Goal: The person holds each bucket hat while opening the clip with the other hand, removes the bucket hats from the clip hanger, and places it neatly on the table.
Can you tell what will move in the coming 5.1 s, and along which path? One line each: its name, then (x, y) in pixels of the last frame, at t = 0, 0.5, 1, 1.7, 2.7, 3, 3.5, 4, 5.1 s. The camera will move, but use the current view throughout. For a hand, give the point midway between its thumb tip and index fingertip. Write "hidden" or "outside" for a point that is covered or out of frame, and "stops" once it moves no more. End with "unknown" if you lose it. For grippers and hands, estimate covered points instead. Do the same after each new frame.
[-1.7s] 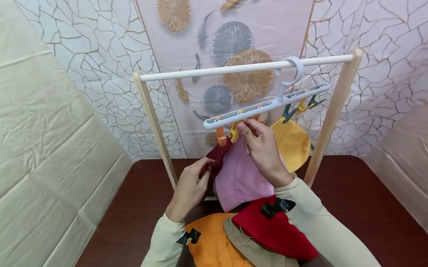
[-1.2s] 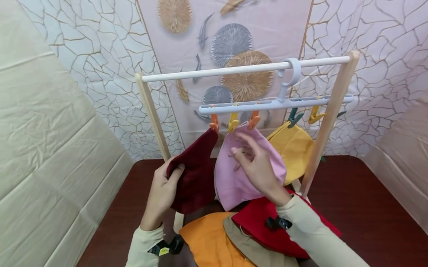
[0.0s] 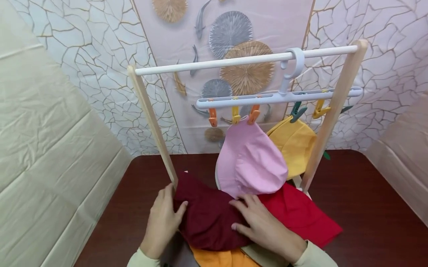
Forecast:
maroon bucket hat: (209, 214) (212, 209) (218, 213) (224, 223) stops
yellow bucket hat: (293, 145) (293, 145) (293, 145) (293, 145) (293, 145) (293, 145) (259, 156) (256, 167) (254, 169)
light blue clip hanger: (282, 98) (282, 98) (282, 98) (279, 96) (231, 100) (231, 99) (233, 102) (231, 107) (227, 105)
left hand: (189, 194) (221, 196) (221, 194) (242, 109) (220, 116) (220, 110) (211, 111) (245, 125) (252, 118)
right hand: (234, 214) (231, 223) (248, 200) (290, 103) (273, 111) (272, 117) (264, 135) (254, 147) (254, 149)

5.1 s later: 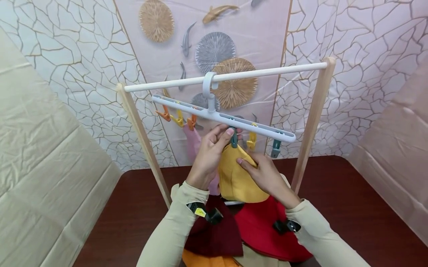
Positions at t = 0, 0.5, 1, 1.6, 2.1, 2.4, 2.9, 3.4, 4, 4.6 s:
yellow bucket hat: (239, 176) (249, 182) (275, 180) (258, 194) (252, 186) (251, 190) (247, 190) (248, 191) (242, 196) (242, 196)
left hand: (237, 128) (243, 149) (255, 187) (241, 203) (242, 196) (242, 208) (250, 219) (247, 208) (192, 113) (195, 117)
right hand: (242, 157) (259, 167) (297, 157) (274, 159) (253, 152) (258, 162) (252, 191) (254, 190) (238, 176) (256, 132)

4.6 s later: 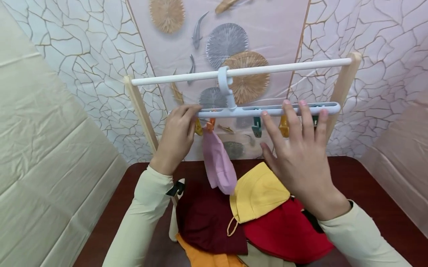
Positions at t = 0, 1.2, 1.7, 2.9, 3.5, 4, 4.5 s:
pink bucket hat: (218, 162) (218, 161) (232, 165) (239, 171) (236, 168) (236, 167) (230, 173)
light blue clip hanger: (233, 111) (247, 108) stops
left hand: (204, 112) (209, 116) (208, 112) (225, 126) (223, 145) (223, 147) (215, 159)
right hand: (269, 130) (224, 142) (231, 151) (233, 146) (230, 129) (224, 126) (225, 128)

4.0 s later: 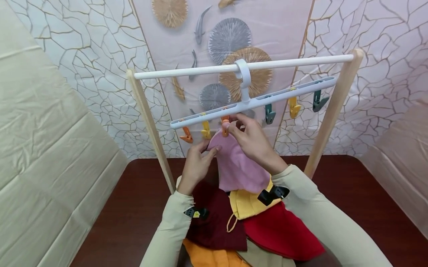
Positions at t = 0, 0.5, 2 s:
pink bucket hat: (237, 165) (231, 171) hidden
left hand: (224, 144) (216, 156) unknown

